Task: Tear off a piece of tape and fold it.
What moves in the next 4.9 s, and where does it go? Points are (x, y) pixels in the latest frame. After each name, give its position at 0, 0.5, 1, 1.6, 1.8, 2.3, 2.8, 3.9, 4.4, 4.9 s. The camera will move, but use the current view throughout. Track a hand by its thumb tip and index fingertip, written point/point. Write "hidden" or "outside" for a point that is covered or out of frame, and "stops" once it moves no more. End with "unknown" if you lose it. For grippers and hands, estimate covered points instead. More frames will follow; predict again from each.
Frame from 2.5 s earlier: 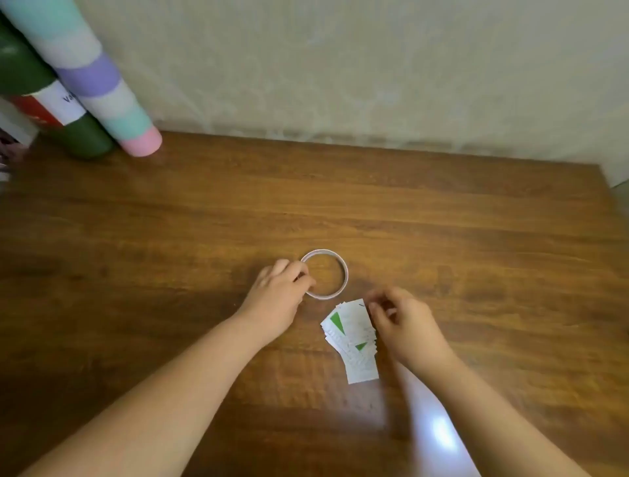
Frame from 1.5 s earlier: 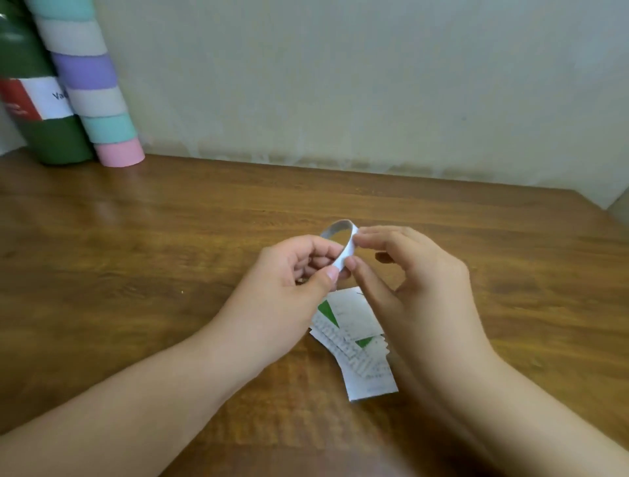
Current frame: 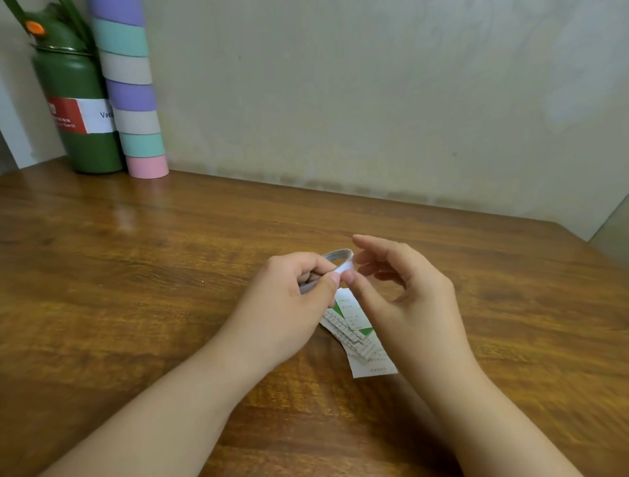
white tape roll: (327, 269) (323, 281) (309, 283) (323, 261) (269, 238) (240, 268) stops
small piece of tape: hidden hidden hidden hidden (366, 254) (352, 242) (337, 246) (323, 247) (352, 267) (359, 269)
left hand: (338, 271)/(351, 282) (340, 274)/(352, 293) (343, 273)/(336, 297) (319, 246)/(327, 262) (273, 239)/(278, 250) (294, 261)/(303, 249) (331, 273)/(351, 259) (320, 258)/(328, 259) (333, 274)/(357, 272) (341, 281)/(369, 272)
right hand: (340, 272)/(347, 240) (340, 281)/(344, 277) (337, 283)/(338, 283) (340, 290)/(344, 298) (371, 256)/(356, 253) (371, 276)/(341, 242) (363, 280)/(332, 243) (391, 262)/(367, 244) (360, 277)/(357, 273) (363, 277)/(360, 273)

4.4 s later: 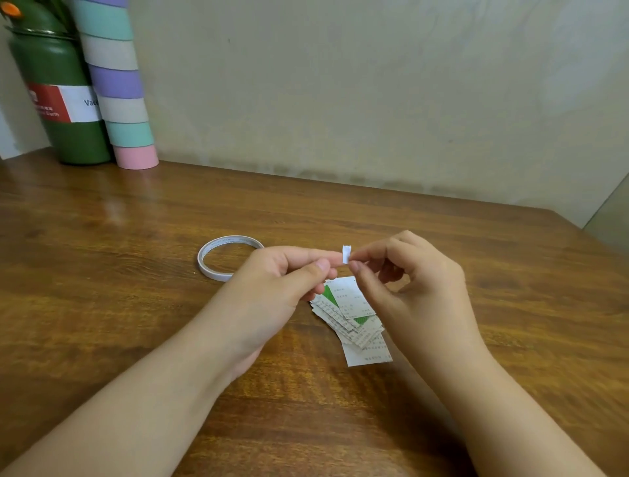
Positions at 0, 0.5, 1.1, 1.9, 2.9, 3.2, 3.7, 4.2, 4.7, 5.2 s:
left hand: (327, 262)/(350, 260) (334, 269)/(363, 260) (330, 263)/(361, 263) (333, 268)/(362, 277) (344, 274)/(362, 313) (345, 263)/(371, 271) (347, 275)/(371, 266) (344, 272)/(370, 266) (338, 264)/(366, 266) (331, 260)/(362, 261)
right hand: (354, 265)/(351, 261) (357, 265)/(353, 261) (360, 264)/(352, 265) (358, 269)/(362, 279) (356, 274)/(353, 272) (358, 273)/(356, 275) (348, 269)/(347, 278) (350, 270)/(345, 275) (349, 268)/(344, 276) (347, 263)/(342, 266)

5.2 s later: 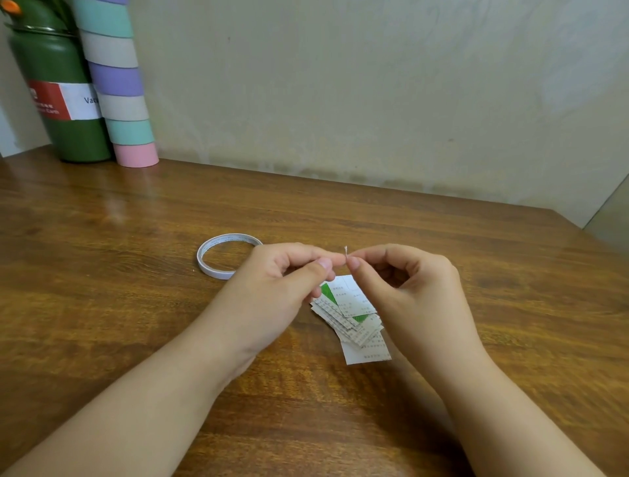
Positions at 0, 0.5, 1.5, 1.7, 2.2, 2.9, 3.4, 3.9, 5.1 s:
left hand: (330, 258)/(361, 259) (328, 256)/(360, 251) (333, 261)/(363, 262) (331, 261)/(360, 262) (338, 269)/(365, 269) (331, 264)/(361, 259) (331, 265)/(361, 263) (333, 264)/(364, 256) (329, 261)/(361, 258)
right hand: (346, 261)/(341, 264) (346, 258)/(342, 265) (348, 265)/(344, 266) (353, 265)/(349, 262) (354, 267)/(352, 269) (358, 259)/(355, 261) (363, 259)/(358, 269) (363, 254)/(362, 258) (358, 262)/(352, 258)

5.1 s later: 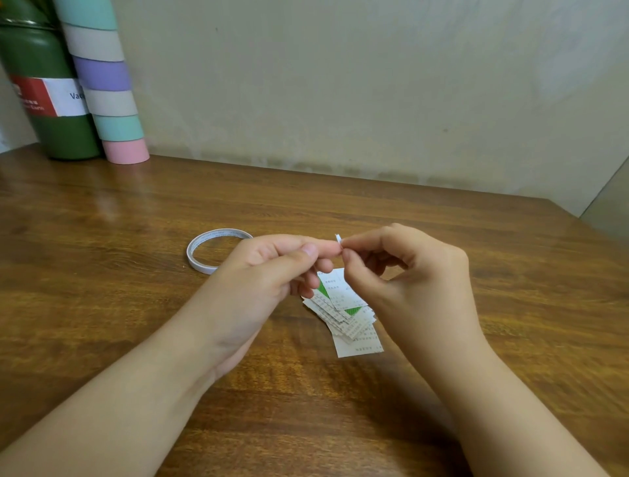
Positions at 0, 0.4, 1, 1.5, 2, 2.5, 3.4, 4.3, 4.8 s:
left hand: (316, 252)/(349, 250) (315, 248)/(347, 249) (317, 249)/(348, 247) (319, 248)/(356, 240) (323, 243)/(349, 242) (321, 253)/(358, 249) (335, 260)/(364, 252) (334, 261)/(366, 247) (321, 254)/(356, 249)
right hand: (347, 254)/(341, 249) (345, 252)/(337, 247) (339, 253)/(338, 249) (349, 248)/(344, 252) (349, 239)/(341, 249) (349, 250)/(348, 249) (348, 252)/(343, 256) (346, 251)/(341, 255) (342, 248)/(339, 251)

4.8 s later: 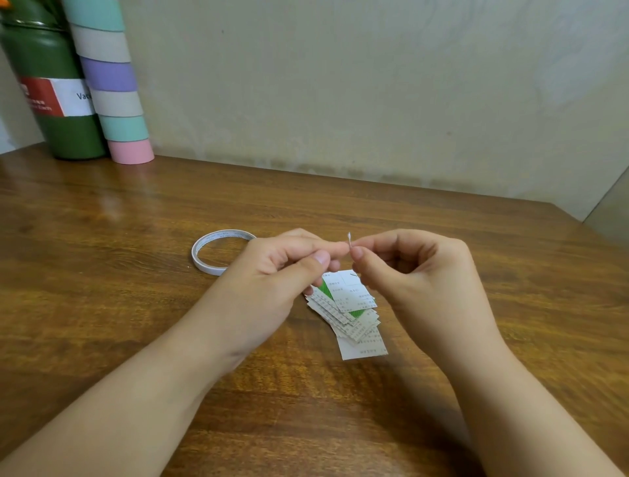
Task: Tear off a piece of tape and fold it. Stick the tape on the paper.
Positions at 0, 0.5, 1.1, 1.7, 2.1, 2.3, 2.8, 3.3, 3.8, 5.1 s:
small piece of tape: (350, 241) (349, 242) (353, 246) (351, 246) (350, 246) (350, 247) (341, 246) (329, 252) (320, 247) (301, 236)
white tape backing scrap: hidden hidden hidden hidden hidden (355, 246) (380, 235) (400, 271) stops
white printed paper slip: (349, 290) (349, 290) (349, 290) (349, 290) (349, 290) (349, 290) (349, 290) (349, 290) (341, 283) (317, 282)
stack of green and white paper slips: (343, 316) (343, 316) (343, 316) (343, 316) (343, 316) (343, 316) (343, 316) (343, 316) (333, 302) (320, 302)
left hand: (328, 256)/(362, 251) (326, 253)/(365, 249) (333, 259)/(368, 254) (327, 252)/(364, 254) (328, 253)/(364, 251) (327, 254)/(363, 252) (316, 248)/(352, 251) (307, 249)/(339, 254) (297, 244)/(327, 250) (287, 236)/(310, 235)
right hand: (348, 251)/(345, 253) (348, 249)/(346, 254) (355, 258)/(355, 267) (354, 256)/(355, 265) (352, 254)/(349, 261) (357, 253)/(354, 261) (386, 232)/(381, 247) (420, 258)/(420, 258) (346, 322)/(347, 269) (319, 285)/(329, 253)

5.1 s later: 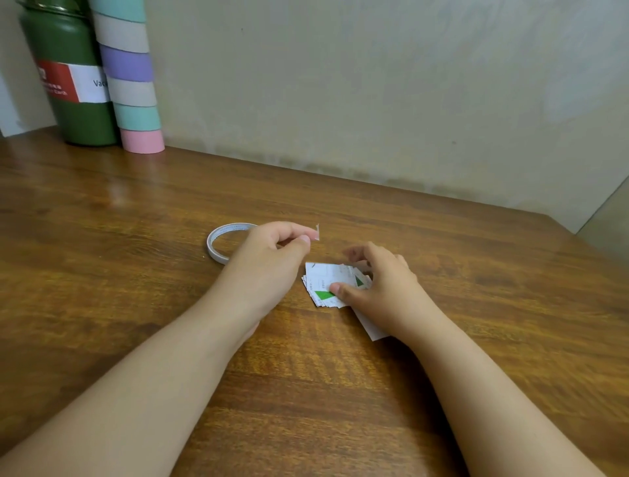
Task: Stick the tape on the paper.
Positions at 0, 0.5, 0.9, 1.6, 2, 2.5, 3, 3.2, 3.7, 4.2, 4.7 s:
small piece of tape: (317, 232) (319, 240) (319, 241) (310, 230) (313, 234) (312, 233) (334, 261) (335, 262) (339, 269) (340, 276) (361, 277)
white printed paper slip: (330, 277) (331, 279) (336, 276) (352, 329) (356, 301) (342, 339) (342, 344) stops
stack of green and white paper slips: (332, 296) (334, 297) (335, 297) (337, 271) stops
left hand: (304, 232)/(326, 232) (306, 239)/(329, 238) (306, 239)/(329, 238) (296, 229)/(318, 230) (298, 234)/(322, 234) (297, 233)/(320, 233) (320, 268)/(342, 270) (321, 269)/(344, 272) (322, 273)/(345, 275) (316, 286)/(346, 274) (315, 282)/(323, 279)
right hand: (329, 281)/(339, 250) (329, 279)/(342, 251) (330, 281)/(338, 240) (351, 318)/(376, 333) (357, 295)/(368, 304) (340, 337)/(374, 339) (356, 254)/(342, 239) (349, 261)/(337, 256) (345, 261)/(343, 269) (355, 270)/(338, 283) (387, 270)/(361, 286)

